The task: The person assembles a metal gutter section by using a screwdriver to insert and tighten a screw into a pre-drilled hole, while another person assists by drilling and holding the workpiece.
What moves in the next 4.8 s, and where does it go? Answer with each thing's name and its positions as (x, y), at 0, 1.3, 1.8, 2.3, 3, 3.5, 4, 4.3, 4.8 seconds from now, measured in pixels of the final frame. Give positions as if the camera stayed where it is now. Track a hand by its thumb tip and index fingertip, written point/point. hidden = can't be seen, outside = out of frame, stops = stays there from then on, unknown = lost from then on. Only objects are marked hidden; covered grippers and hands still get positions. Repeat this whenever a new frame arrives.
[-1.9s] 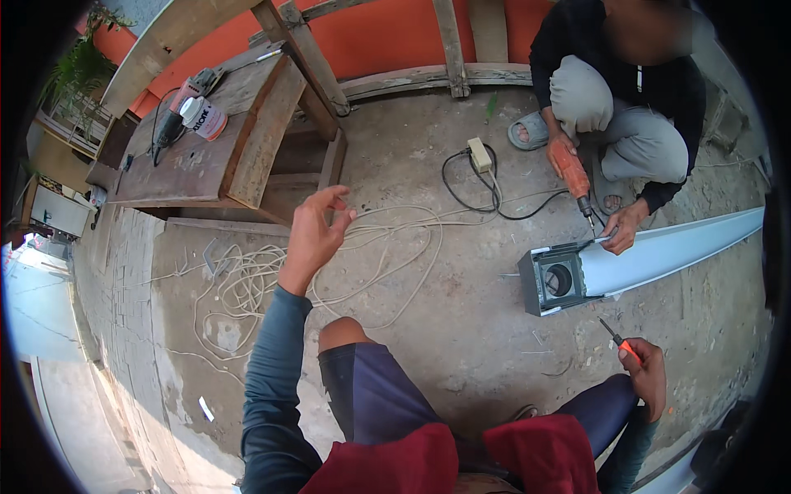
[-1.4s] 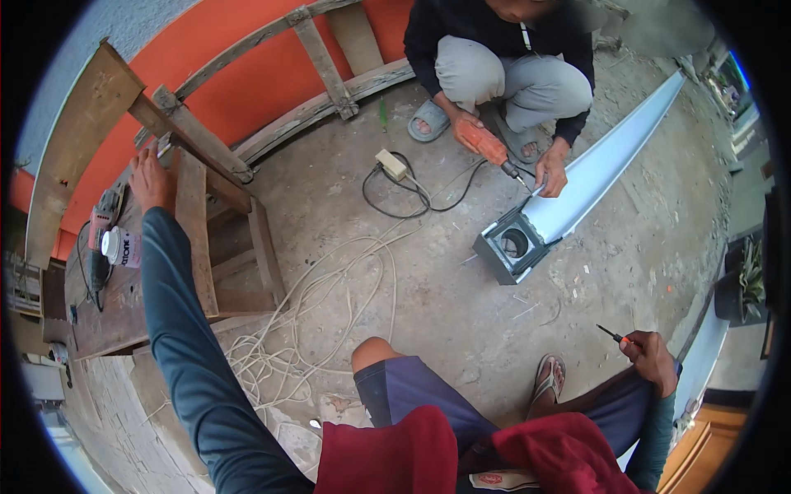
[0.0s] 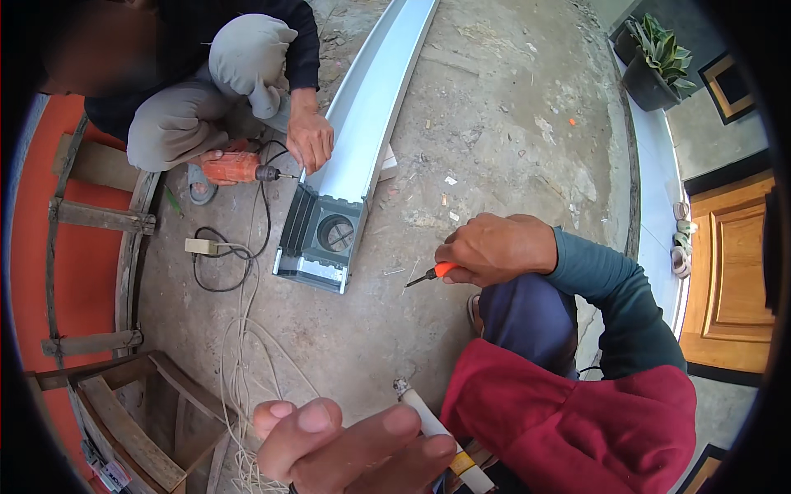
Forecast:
orange-handled screwdriver: (438, 270) (467, 250) (477, 252) (475, 273) (463, 286) (480, 285) (477, 298) (483, 301) (502, 307)
lit cigarette: (435, 429) (589, 310) (506, 382) (439, 490) outside (125, 490) (143, 493) outside outside
left hand: (444, 443)/(420, 429) (586, 362)/(587, 345) (483, 429)/(426, 477) outside outside (140, 481)/(127, 471) (135, 483)/(116, 474) (191, 373)/(166, 356) (304, 187)/(286, 164)
right hand: (454, 277)/(459, 261) (486, 261)/(487, 246) (493, 265)/(486, 248) (492, 290)/(485, 262) (477, 300)/(468, 277) (497, 294)/(487, 272) (492, 314)/(484, 285) (501, 316)/(494, 288) (521, 315)/(516, 293)

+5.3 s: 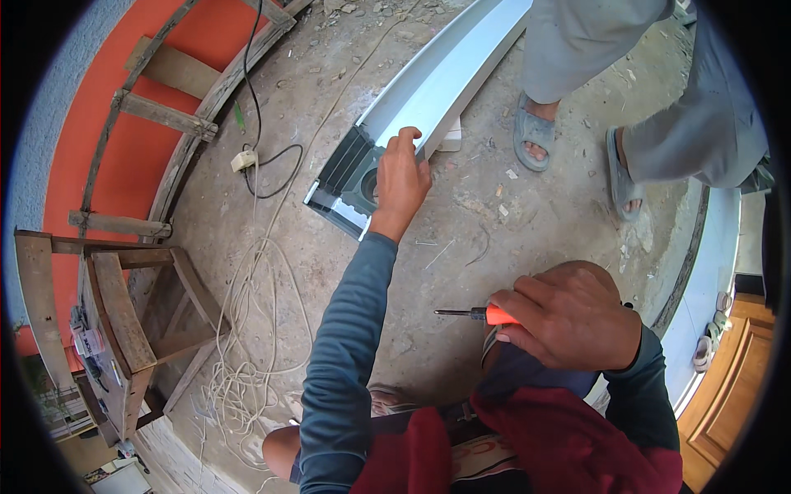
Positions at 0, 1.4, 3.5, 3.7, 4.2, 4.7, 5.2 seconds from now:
orange-handled screwdriver: (489, 314) (438, 238) (440, 278) (458, 286) (467, 312) (477, 311) (453, 323)
left hand: (425, 163)/(416, 135) (382, 227)/(378, 212) (317, 194)/(307, 169) (317, 195)/(310, 162) (260, 229)/(247, 199) (114, 369)/(104, 360) (116, 378)/(112, 376)
right hand: (509, 335)/(516, 309) (444, 250)/(446, 236) (444, 268)/(440, 272) (459, 287)/(458, 285) (466, 292)/(465, 280) (446, 152)/(440, 149) (420, 161)/(416, 167)

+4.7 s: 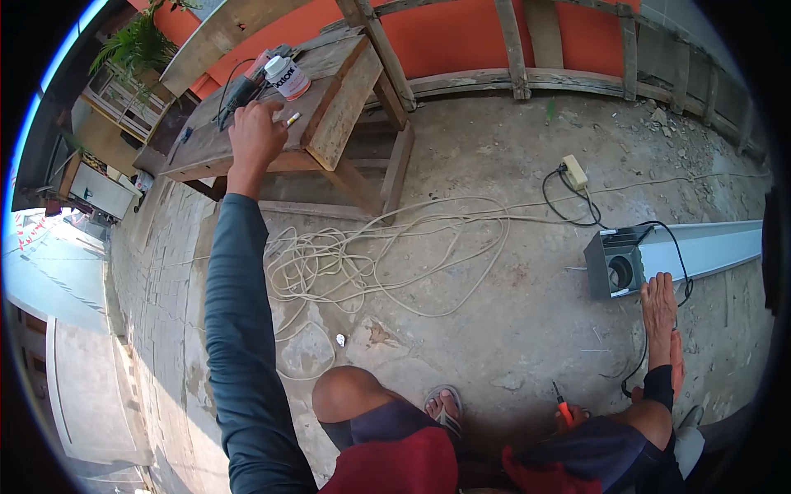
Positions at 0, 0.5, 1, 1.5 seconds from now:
orange-handled screwdriver: (564, 408) (559, 400) (558, 391) (567, 387)
lit cigarette: (290, 121) (291, 115) (439, 296) (439, 292)
left hand: (284, 119)/(283, 101) (274, 126)/(270, 120) (401, 304)/(397, 276) (409, 297)/(412, 288)
right hand: (654, 293)/(654, 287) (646, 283)/(642, 283) (637, 282)/(638, 287) (627, 281)/(635, 290)

